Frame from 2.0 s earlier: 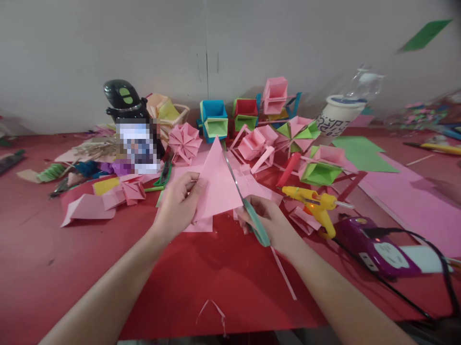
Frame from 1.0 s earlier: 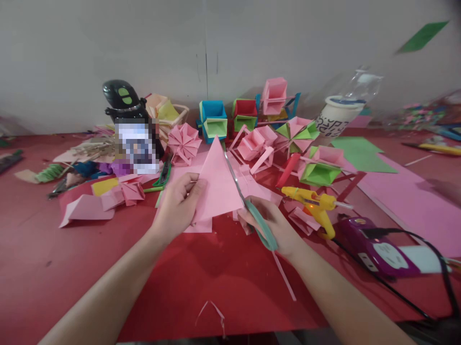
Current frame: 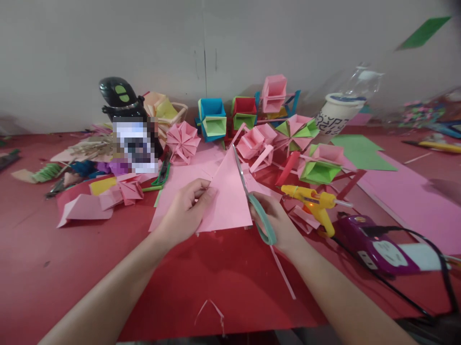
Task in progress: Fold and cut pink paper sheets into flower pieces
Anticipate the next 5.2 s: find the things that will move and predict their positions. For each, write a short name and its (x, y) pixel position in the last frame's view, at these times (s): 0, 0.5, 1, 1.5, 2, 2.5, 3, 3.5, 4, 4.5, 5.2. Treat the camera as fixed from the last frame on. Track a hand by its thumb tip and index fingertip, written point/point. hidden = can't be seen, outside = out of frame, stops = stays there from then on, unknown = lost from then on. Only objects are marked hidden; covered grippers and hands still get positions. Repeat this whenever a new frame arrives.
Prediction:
pink paper sheet: (229, 198) (229, 198) (222, 191) (200, 175) (211, 178) (218, 176) (222, 179) (218, 177) (218, 179) (217, 175) (217, 189)
green-handled scissors: (252, 199) (251, 198) (252, 195) (251, 192) (250, 209) stops
left hand: (217, 189)/(213, 200) (218, 190)/(215, 201) (210, 184)/(210, 190) (187, 172)/(192, 176) (219, 201)/(204, 175) (216, 203)/(203, 170) (221, 204)/(209, 173) (205, 179)/(208, 187) (195, 174)/(197, 180) (201, 180)/(202, 177) (205, 192)/(203, 194)
right hand: (239, 208)/(250, 211) (241, 214)/(250, 213) (239, 199)/(251, 206) (258, 204)/(262, 201) (221, 178)/(230, 190) (228, 177)/(236, 190) (229, 178)/(245, 192) (229, 182)/(248, 194) (237, 191)/(255, 196) (238, 189)/(240, 182) (227, 191)/(234, 196)

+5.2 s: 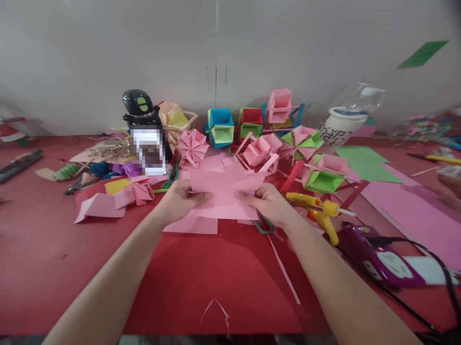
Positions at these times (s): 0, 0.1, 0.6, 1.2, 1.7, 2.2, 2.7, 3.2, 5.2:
pink paper sheet: (225, 194) (225, 194) (225, 180) (212, 193) (227, 215) (231, 222) (233, 223) stops
left hand: (214, 196)/(211, 198) (213, 197)/(212, 196) (195, 169)/(205, 180) (216, 189)/(212, 182) (224, 193)/(220, 198) (219, 190)/(220, 194) (221, 191)/(221, 195) (222, 193)/(224, 192) (216, 196)/(214, 202)
right hand: (235, 196)/(240, 201) (236, 197)/(242, 201) (239, 187)/(232, 185) (219, 209)/(219, 190) (226, 195)/(225, 190) (227, 196)/(225, 193) (228, 194)/(225, 193) (227, 195)/(225, 194) (229, 194)/(249, 210)

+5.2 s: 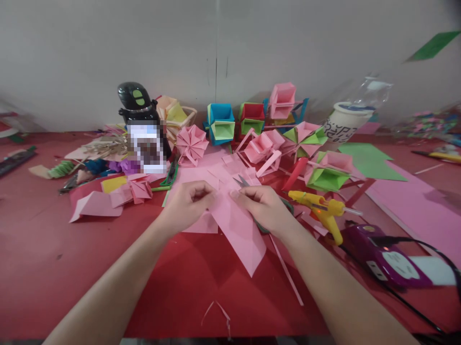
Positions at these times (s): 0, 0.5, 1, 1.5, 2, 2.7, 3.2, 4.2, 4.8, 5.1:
pink paper sheet: (237, 223) (243, 221) (244, 222) (244, 228) (244, 233) (242, 238) (245, 246) (216, 215) (212, 210) (213, 224)
right hand: (230, 192)/(251, 209) (237, 185)/(248, 203) (237, 186)/(250, 203) (231, 192)/(249, 208) (228, 195)/(247, 211) (224, 205)/(246, 216) (221, 213)/(242, 222) (227, 202)/(237, 215) (232, 196)/(242, 208) (228, 205)/(241, 215)

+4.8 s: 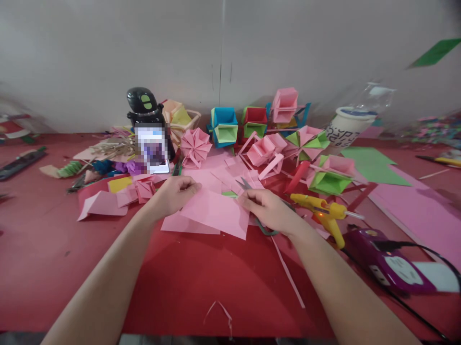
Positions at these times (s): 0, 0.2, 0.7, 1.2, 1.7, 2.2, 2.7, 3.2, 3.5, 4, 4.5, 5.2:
pink paper sheet: (215, 211) (217, 225) (222, 196) (229, 225) (235, 221) (233, 219) (233, 219) (233, 217) (234, 216) (238, 208) (236, 202) (230, 234)
left hand: (200, 187)/(194, 195) (212, 204)/(214, 202) (217, 191)/(213, 195) (229, 199)/(209, 203) (226, 194)/(219, 196) (224, 193)/(220, 195) (223, 192)/(220, 197) (222, 187)/(218, 197) (233, 204)/(219, 205) (228, 195)/(223, 204) (225, 192)/(221, 205) (227, 214)/(221, 225)
right hand: (235, 198)/(244, 210) (232, 207)/(243, 217) (238, 189)/(239, 195) (232, 194)/(240, 206) (236, 190)/(243, 202) (238, 189)/(242, 202) (239, 190)/(245, 204) (240, 191)/(247, 202) (243, 187)/(249, 198) (249, 181)/(255, 194) (256, 176)/(258, 191) (233, 207)/(233, 204)

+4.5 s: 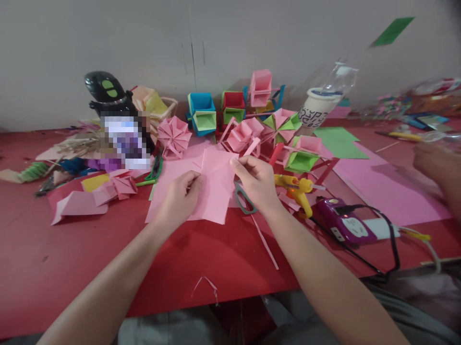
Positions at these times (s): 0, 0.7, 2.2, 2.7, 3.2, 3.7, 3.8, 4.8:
pink paper sheet: (214, 186) (212, 217) (199, 208) (200, 207) (202, 195) (207, 178) (204, 182) (183, 178)
left hand: (204, 178)/(201, 190) (208, 198)/(203, 210) (199, 192)/(201, 196) (199, 191)/(203, 194) (183, 191)/(182, 193) (181, 169)/(183, 158) (189, 173)/(190, 162) (164, 169)/(165, 169)
right hand: (230, 159)/(235, 173) (213, 191)/(213, 188) (210, 191)/(213, 196) (208, 193)/(208, 199) (219, 181)/(216, 185) (228, 171)/(226, 175) (225, 173)/(224, 177) (226, 181)/(226, 185)

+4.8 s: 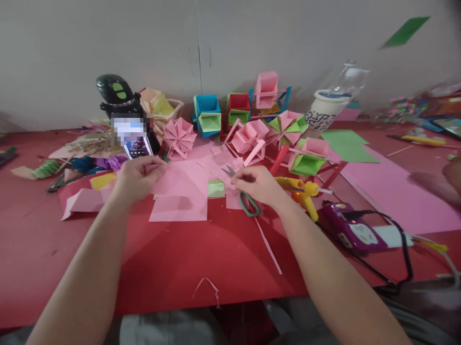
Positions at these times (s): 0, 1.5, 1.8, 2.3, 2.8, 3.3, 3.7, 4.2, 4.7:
pink paper sheet: (187, 179) (212, 205) (212, 209) (194, 182) (208, 195) (210, 195) (220, 174) (221, 192) (213, 192)
left hand: (169, 169)/(171, 170) (202, 185)/(202, 189) (199, 187)/(202, 191) (177, 173)/(178, 173) (193, 183)/(197, 179) (195, 186)/(198, 189) (173, 179)/(173, 183) (211, 192)/(212, 177) (205, 185)/(199, 175)
right hand: (230, 183)/(230, 187) (219, 191)/(220, 193) (222, 196)/(223, 199) (232, 182)/(232, 185) (222, 185)/(223, 189) (221, 187)/(221, 192) (242, 171)/(241, 176) (230, 175)/(231, 183) (227, 173)/(228, 168)

